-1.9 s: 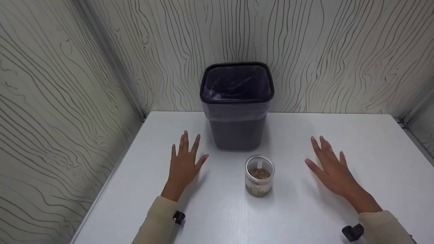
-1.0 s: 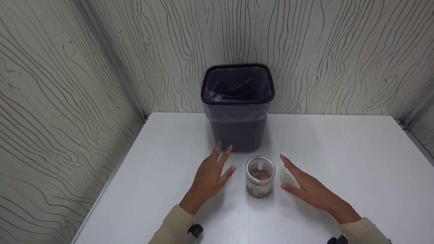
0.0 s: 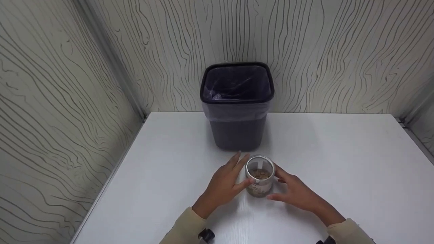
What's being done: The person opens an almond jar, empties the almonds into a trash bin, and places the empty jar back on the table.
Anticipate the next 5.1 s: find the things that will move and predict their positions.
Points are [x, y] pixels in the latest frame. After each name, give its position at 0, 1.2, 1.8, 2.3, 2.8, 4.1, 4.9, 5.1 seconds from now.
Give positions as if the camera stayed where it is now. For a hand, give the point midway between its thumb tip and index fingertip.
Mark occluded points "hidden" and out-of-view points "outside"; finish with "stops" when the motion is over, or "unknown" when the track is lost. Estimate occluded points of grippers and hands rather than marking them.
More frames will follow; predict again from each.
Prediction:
clear almond jar with label: [260, 179] [260, 179] [259, 178] [260, 177] [261, 176] [262, 168] stops
clear plastic jar lid: [260, 167] [260, 168] [259, 166] [260, 165] [260, 165] [253, 156] [250, 152] [251, 153]
left hand: [256, 172] [264, 175] [264, 173] [265, 172] [265, 172] [257, 162] [254, 158] [254, 158]
right hand: [273, 183] [271, 182] [269, 181] [270, 180] [270, 178] [271, 175] [268, 171] [266, 172]

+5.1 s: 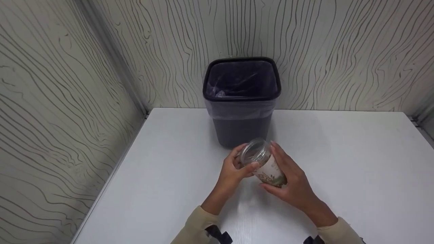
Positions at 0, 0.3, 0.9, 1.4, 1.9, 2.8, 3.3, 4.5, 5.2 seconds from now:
left hand: [259, 158] [260, 159] [261, 160] [263, 161] [259, 158] [265, 165] [265, 165] [262, 163] [261, 165]

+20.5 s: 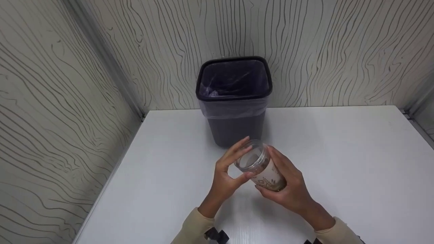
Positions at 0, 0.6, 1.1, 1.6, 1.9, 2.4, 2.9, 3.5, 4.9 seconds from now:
clear almond jar with label: [263, 168] [263, 168] [263, 168] [263, 168] [264, 167] [269, 165] [273, 164] [278, 163] [279, 163]
clear plastic jar lid: [251, 155] [251, 155] [250, 153] [245, 151] [239, 146] [233, 141] [233, 146] [236, 155] [241, 171]
left hand: [258, 164] [259, 164] [259, 163] [253, 160] [247, 154] [237, 146] [234, 147] [236, 153] [238, 169]
right hand: [268, 175] [269, 175] [268, 174] [268, 175] [269, 175] [276, 172] [281, 172] [285, 170] [286, 170]

